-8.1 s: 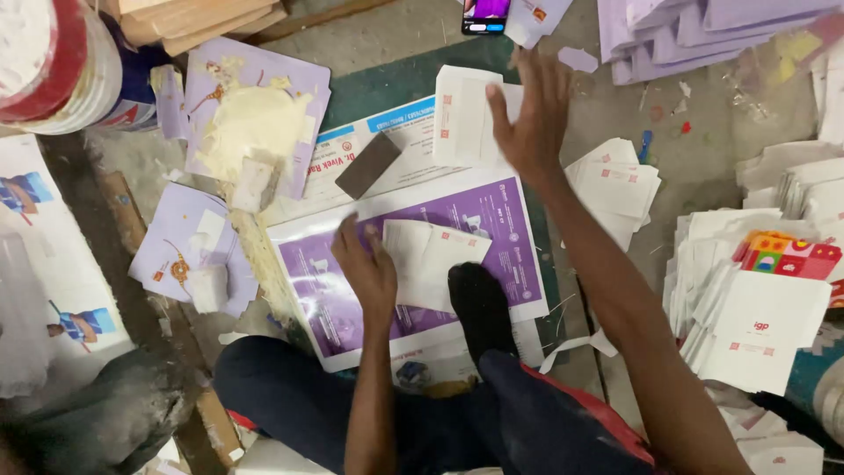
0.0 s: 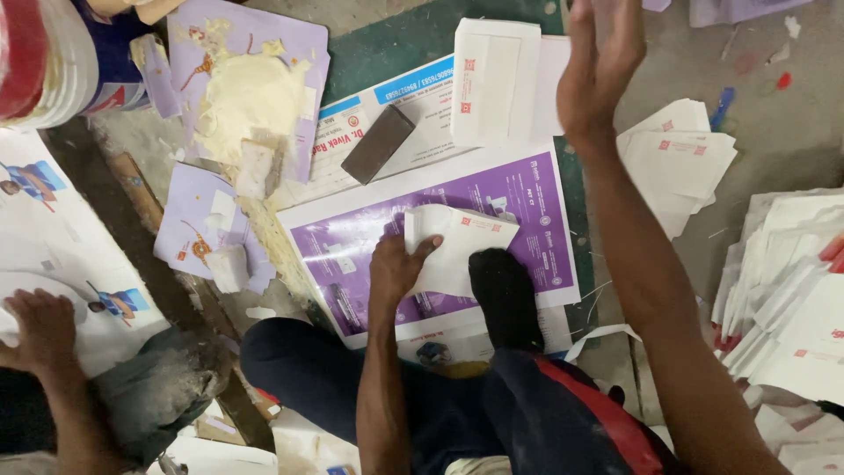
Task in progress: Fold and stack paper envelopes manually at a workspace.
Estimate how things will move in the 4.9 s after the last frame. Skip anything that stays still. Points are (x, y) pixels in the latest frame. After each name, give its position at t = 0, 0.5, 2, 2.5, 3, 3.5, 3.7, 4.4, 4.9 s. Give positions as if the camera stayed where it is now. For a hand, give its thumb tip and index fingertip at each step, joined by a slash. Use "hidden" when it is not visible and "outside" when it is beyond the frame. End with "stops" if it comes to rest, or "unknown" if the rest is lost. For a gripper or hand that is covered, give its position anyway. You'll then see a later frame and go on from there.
stack of white envelope blanks: (455, 245) (455, 253) (469, 294) (435, 291) (429, 292) (419, 289) (421, 295) (427, 303) (409, 284)
left hand: (440, 241)/(422, 258) (395, 259)/(375, 250) (437, 299)/(401, 274) (425, 296)/(409, 281) (408, 296)/(397, 287) (393, 293)/(391, 286) (392, 291)/(390, 283) (401, 290)/(394, 283) (376, 298)/(366, 271)
right hand: (566, 45)/(568, 22) (403, 272)/(378, 219) (494, 314)/(484, 269) (458, 308)/(459, 265) (442, 301)/(442, 280) (434, 297)/(434, 282) (428, 290)/(432, 278) (434, 303)/(435, 290) (417, 299)/(424, 291)

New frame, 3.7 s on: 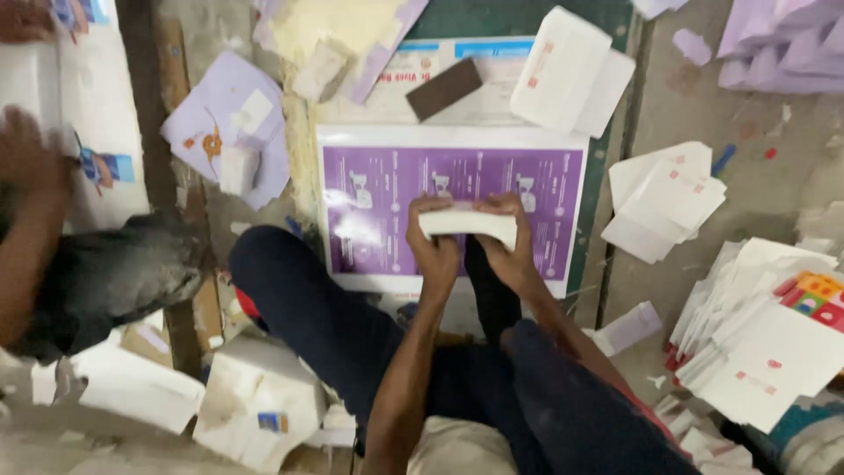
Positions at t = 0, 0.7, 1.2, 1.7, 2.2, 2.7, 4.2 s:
stack of white envelope blanks: (467, 223) (472, 230) (467, 201) (453, 238) (431, 233) (429, 219) (413, 211)
left hand: (440, 211)/(443, 201) (449, 213)/(447, 202) (435, 202)/(428, 180) (409, 219)/(420, 217) (413, 215)/(407, 228) (411, 216)/(406, 215) (388, 223)/(388, 244)
right hand: (471, 224)/(483, 209) (477, 232)/(488, 216) (467, 220)/(477, 213) (456, 234)/(458, 207) (440, 219)/(444, 196) (446, 214)/(452, 182) (411, 235)/(410, 210)

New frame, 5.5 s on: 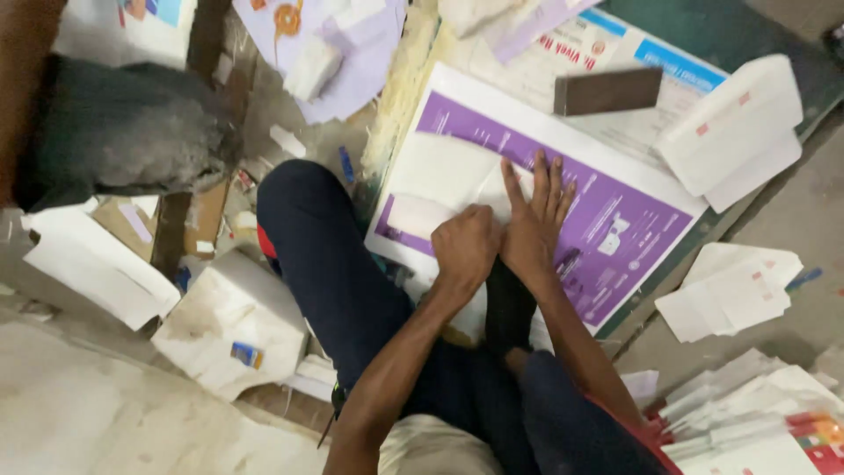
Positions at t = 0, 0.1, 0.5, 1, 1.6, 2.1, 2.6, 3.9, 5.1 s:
stack of white envelope blanks: (462, 182) (458, 186) (458, 171) (518, 196) (488, 171) (476, 189) (473, 177) (472, 180) (477, 186)
left hand: (489, 212)/(481, 222) (485, 204)/(476, 213) (489, 212)/(480, 214) (527, 17)/outside (470, 100)/(482, 60) (440, 179)/(461, 142) (478, 202)/(503, 163) (449, 212)/(463, 173) (461, 113)/(479, 77)
right hand: (484, 210)/(506, 154) (485, 214)/(509, 158) (484, 212)/(505, 154) (449, 180)/(455, 143) (501, 182)/(511, 161) (471, 202)/(521, 142) (473, 203)/(549, 141) (465, 219)/(547, 149) (462, 214)/(549, 140)

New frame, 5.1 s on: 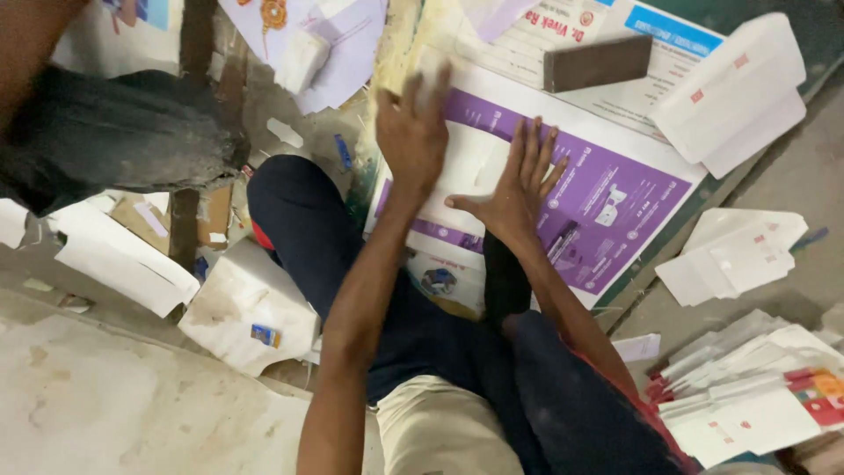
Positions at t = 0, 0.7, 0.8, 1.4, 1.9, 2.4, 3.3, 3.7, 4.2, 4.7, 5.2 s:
stack of white envelope blanks: (464, 172) (458, 195) (452, 195) (446, 202) (474, 248) (518, 215) (508, 213) (500, 229) (510, 208) (533, 227) (523, 217)
smaller batch of white envelope blanks: hidden (592, 214) (618, 258) (651, 282) stops
left hand: (443, 99)/(457, 61) (456, 249)/(454, 230) (456, 252)/(453, 231) (457, 272)/(449, 244) (440, 263)/(445, 249) (472, 233)/(472, 234) outside (479, 161)/(491, 153) (478, 185)/(477, 169) (502, 229)/(505, 233) (488, 187)/(488, 171)
right hand: (451, 200)/(535, 122) (609, 223)/(640, 214) (637, 254)/(675, 248) (459, 186)/(464, 152) (503, 244)/(510, 213) (527, 226)/(540, 206) (544, 235)/(525, 198) (535, 248)/(526, 212) (546, 242)/(542, 208) (566, 226)/(573, 217) (563, 221)/(581, 209)

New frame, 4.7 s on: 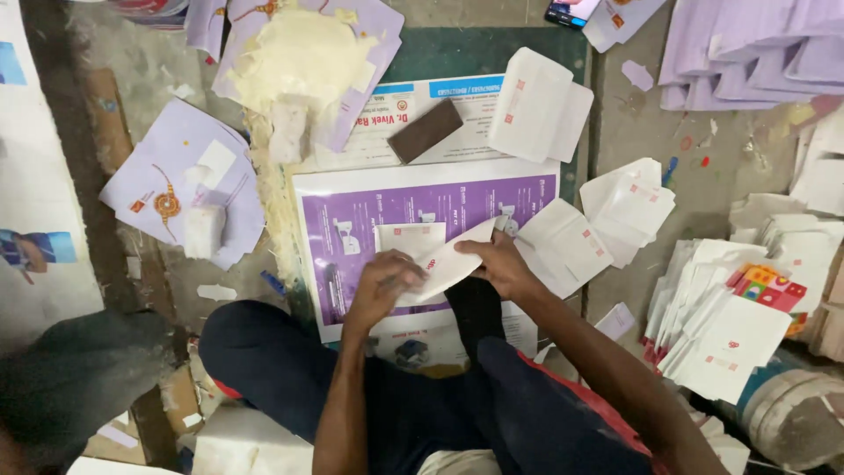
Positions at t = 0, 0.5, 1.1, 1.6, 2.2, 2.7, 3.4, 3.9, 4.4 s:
stack of white envelope blanks: (435, 260) (424, 256) (426, 259) (428, 263) (425, 251) (426, 257) (424, 252) (424, 244) (424, 257)
left hand: (410, 275)/(416, 277) (381, 249)/(376, 237) (401, 269)/(410, 265) (392, 251)/(385, 237) (382, 252)/(378, 239) (389, 256)/(380, 249) (390, 254)/(379, 243) (392, 253)/(384, 243) (391, 262)/(381, 248)
right hand: (459, 245)/(463, 234) (455, 242)/(465, 226) (452, 240)/(461, 226) (452, 245)/(463, 230) (454, 234)/(465, 218) (455, 239)/(461, 226) (449, 242)/(462, 223) (451, 233)/(461, 215) (452, 244)/(457, 228)

